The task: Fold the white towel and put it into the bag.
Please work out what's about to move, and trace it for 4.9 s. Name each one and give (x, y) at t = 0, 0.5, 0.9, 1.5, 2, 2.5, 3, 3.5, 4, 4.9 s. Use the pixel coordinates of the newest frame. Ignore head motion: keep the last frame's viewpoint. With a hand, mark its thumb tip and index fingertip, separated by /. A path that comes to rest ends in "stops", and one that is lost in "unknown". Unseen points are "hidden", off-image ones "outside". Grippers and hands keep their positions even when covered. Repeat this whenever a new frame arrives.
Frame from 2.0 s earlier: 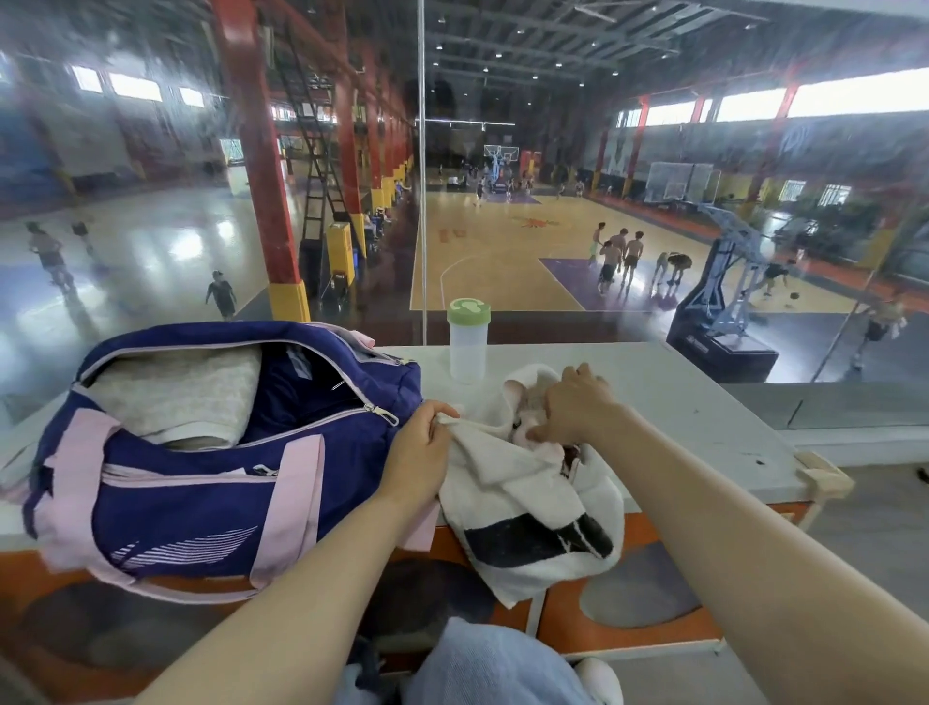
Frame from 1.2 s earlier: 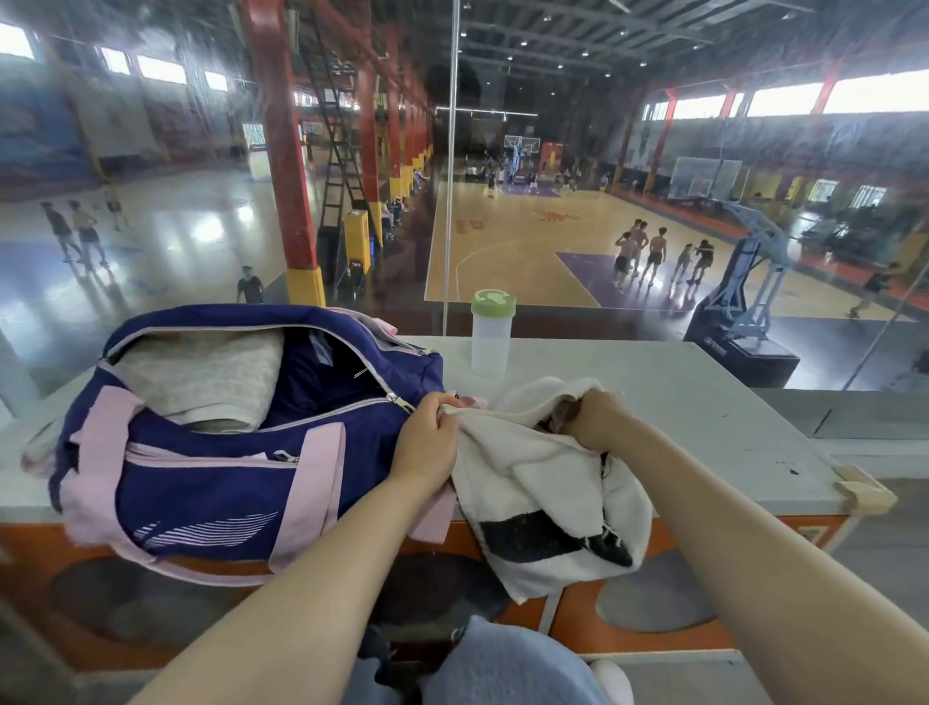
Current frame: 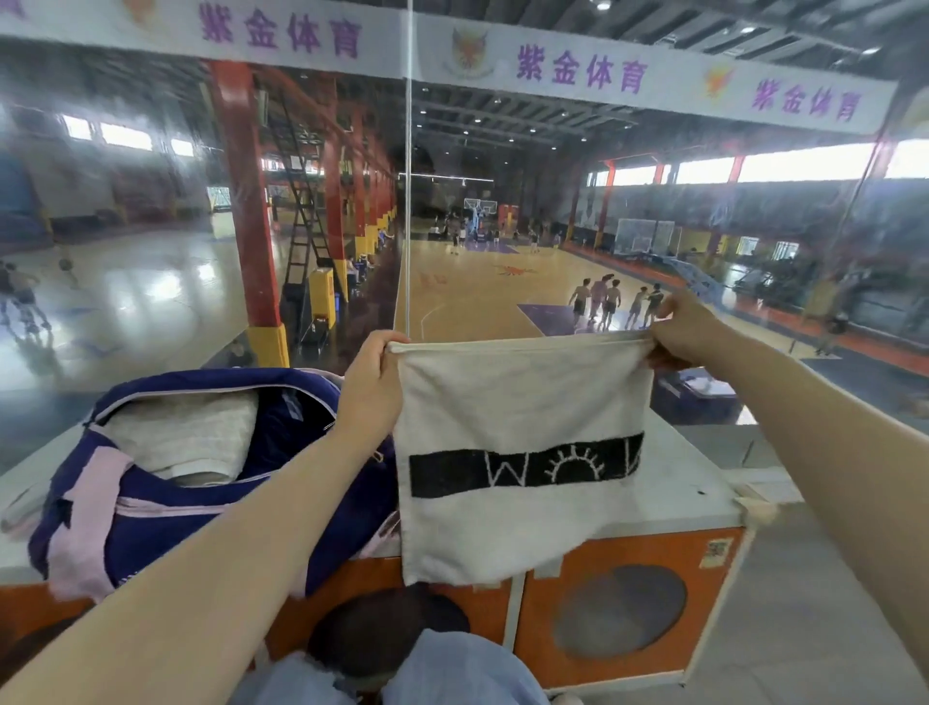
white towel with black stripe: (515, 451) (517, 353) (518, 347) (543, 428) (520, 429) (528, 468) (526, 474) (528, 462) (562, 479) (539, 467)
left hand: (404, 349)/(410, 343) (374, 219)/(384, 210) (384, 215)/(394, 205) (420, 313)/(432, 312) (423, 339)/(432, 334) (435, 461)/(449, 458) (441, 497)/(449, 506) (560, 505)/(556, 472) (488, 463)/(480, 443) (466, 461)/(478, 470)
right hand: (664, 329)/(654, 327) (669, 237)/(657, 224) (697, 218)/(698, 224) (665, 306)/(664, 315) (617, 361)/(613, 356) (637, 455)/(627, 455) (643, 492)/(649, 498) (624, 488)/(645, 502) (645, 412)/(651, 417) (463, 492)/(476, 495)

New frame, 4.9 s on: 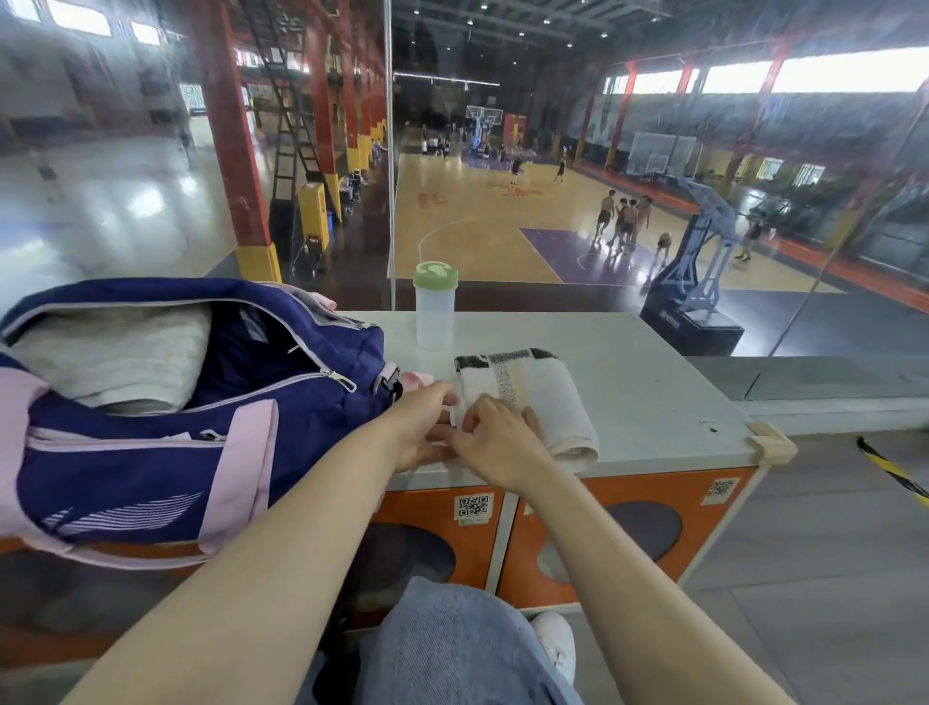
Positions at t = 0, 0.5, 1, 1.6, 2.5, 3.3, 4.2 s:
white towel with black stripe: (537, 400) (522, 406) (504, 413) (399, 356) (190, 393) (222, 413) (266, 360)
navy duffel bag with pink straps: (181, 414) (181, 414) (181, 414) (181, 414) (181, 414) (202, 429) (202, 408)
left hand: (453, 392)/(467, 402) (475, 397)/(469, 400) (480, 384)/(469, 394) (331, 339)/(340, 325) (152, 339)/(99, 324) (230, 349)/(237, 342) (272, 297)/(268, 286)
right hand: (448, 426)/(464, 428) (581, 388)/(572, 404) (537, 395)/(536, 400) (437, 321)/(434, 324) (247, 349)/(257, 314) (271, 334)/(263, 332) (277, 265)/(242, 249)

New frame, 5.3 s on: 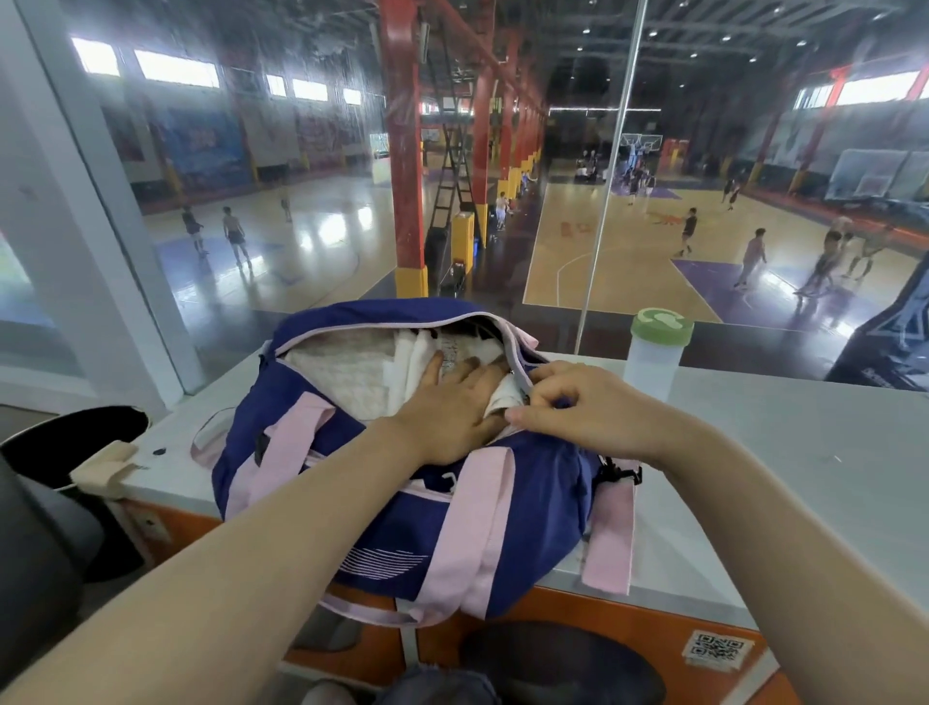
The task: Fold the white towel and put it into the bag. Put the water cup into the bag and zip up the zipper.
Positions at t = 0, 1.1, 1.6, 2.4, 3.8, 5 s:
white towel with black stripe: (453, 359) (464, 390) (462, 387) (499, 390) (511, 438) (511, 438)
clear water cup with green lid: (655, 355) (655, 355) (655, 355) (655, 355) (507, 314) (558, 342)
navy duffel bag with pink straps: (414, 462) (403, 468) (404, 491) (437, 491) (462, 484) (476, 495)
left hand: (508, 411)/(504, 364) (448, 380)/(440, 330) (478, 449)/(477, 397) (517, 453)/(512, 401) (454, 407)/(467, 393) (454, 328)/(505, 343)
right hand: (505, 415)/(557, 431) (523, 375)/(502, 314) (544, 431)/(542, 414) (619, 418)/(613, 422) (541, 286)/(538, 293) (569, 372)/(582, 309)

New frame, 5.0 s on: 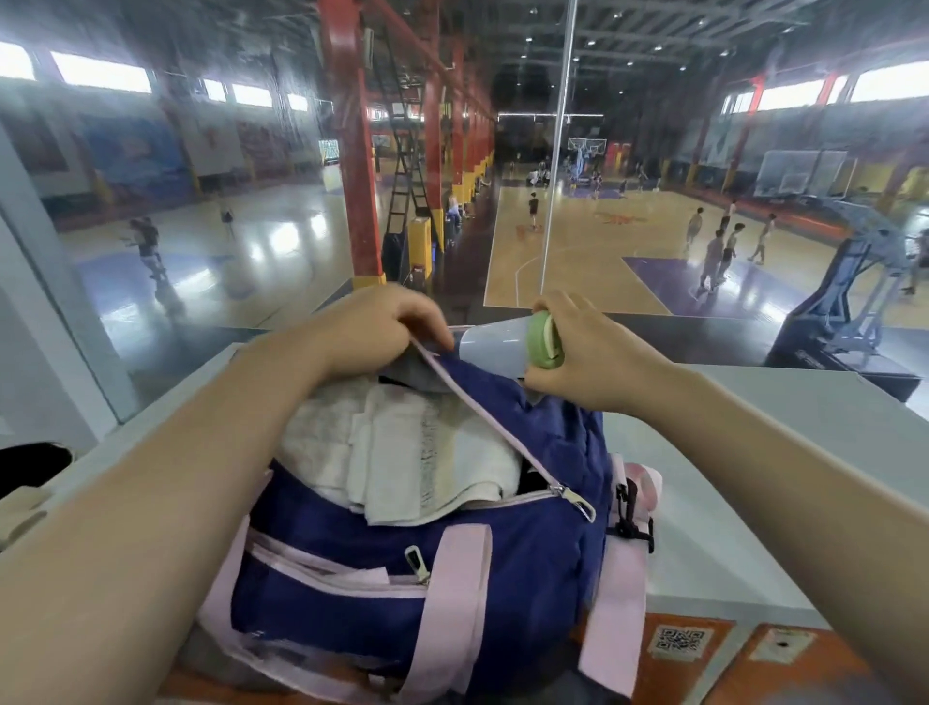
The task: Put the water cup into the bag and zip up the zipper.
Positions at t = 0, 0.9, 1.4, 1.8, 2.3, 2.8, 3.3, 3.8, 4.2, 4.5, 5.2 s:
clear water cup with green lid: (508, 346) (475, 339) (503, 349) (514, 342) (526, 334) (533, 349) (523, 342) (518, 340) (499, 342) (493, 334) (482, 338)
navy duffel bag with pink straps: (414, 523) (407, 521) (405, 521) (419, 519) (437, 517) (423, 515) stops
left hand: (400, 337)/(454, 350) (431, 337)/(464, 336) (433, 314)/(461, 312) unknown
right hand: (520, 376)/(531, 311) (479, 358)/(477, 313) (474, 322)/(512, 327) unknown

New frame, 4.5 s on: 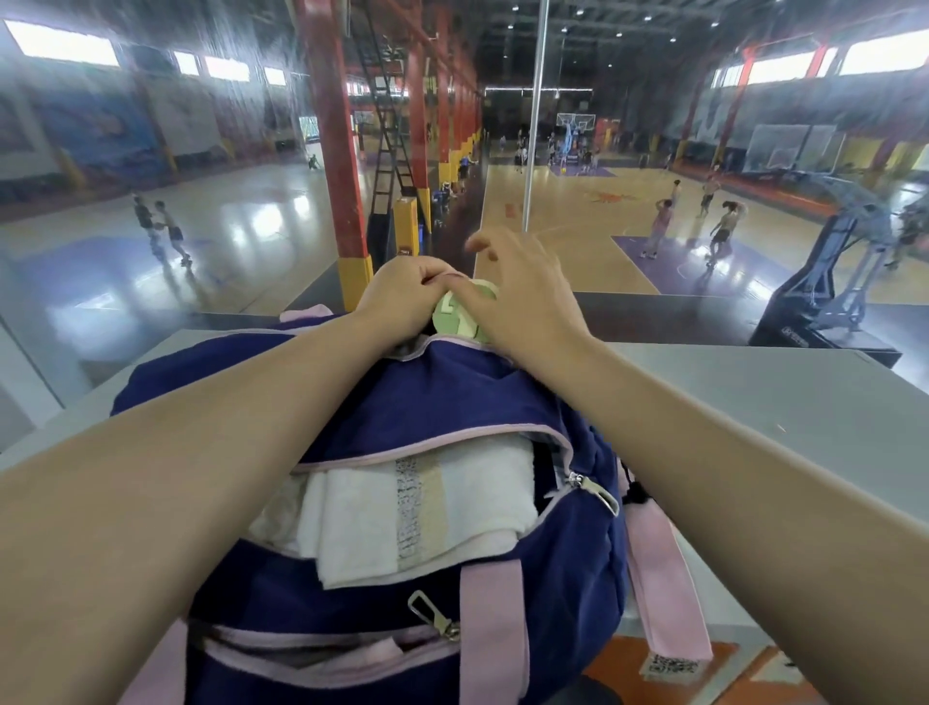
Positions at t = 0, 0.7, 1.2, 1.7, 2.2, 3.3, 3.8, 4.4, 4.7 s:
clear water cup with green lid: (459, 317) (447, 322) (450, 323) (452, 324) (466, 316) (507, 333) (478, 325) (443, 315) hidden
navy duffel bag with pink straps: (377, 538) (379, 532) (378, 519) (383, 517) (392, 509) (374, 508) (370, 504) (361, 494) (374, 497)
left hand: (451, 278)/(464, 290) (448, 275)/(467, 286) (447, 258)/(463, 264) (446, 263)/(466, 267) (448, 274)/(457, 279) (499, 336)/(511, 320) (586, 339)/(557, 348) (533, 304)/(518, 318) (474, 281)/(465, 298)
right hand: (451, 270)/(463, 253) (409, 356)/(440, 300) (445, 324)/(458, 322) (436, 345)/(462, 346) (438, 314)/(471, 291) (576, 346)/(577, 366) (569, 311)/(575, 300) (555, 337)/(555, 342) (576, 337)/(576, 340)

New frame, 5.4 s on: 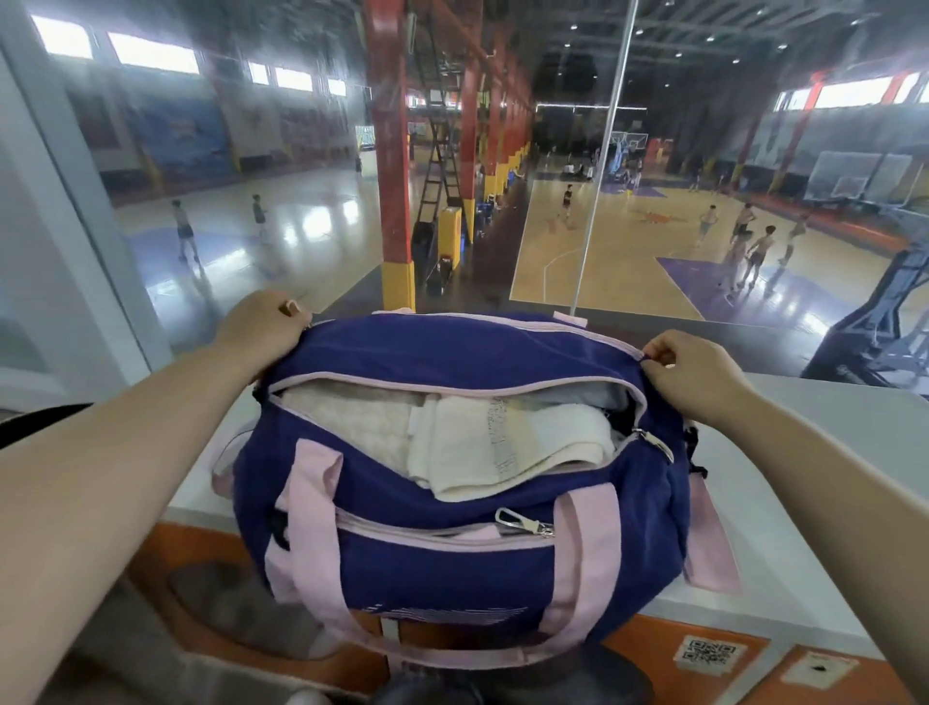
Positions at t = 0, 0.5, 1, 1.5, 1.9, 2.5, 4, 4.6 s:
left hand: (302, 314)/(294, 337) (425, 349)/(428, 349) (319, 347)/(341, 326) (338, 328)/(337, 364) (339, 332)/(359, 356) (533, 398)/(547, 382) (591, 372)/(586, 382) (526, 371)/(520, 381)
right hand: (650, 362)/(643, 363) (618, 341)/(590, 334) (536, 323)/(528, 333) (421, 368)/(405, 334) (404, 382)/(386, 337) (609, 401)/(603, 333) (603, 385)/(623, 403) (633, 388)/(646, 403)

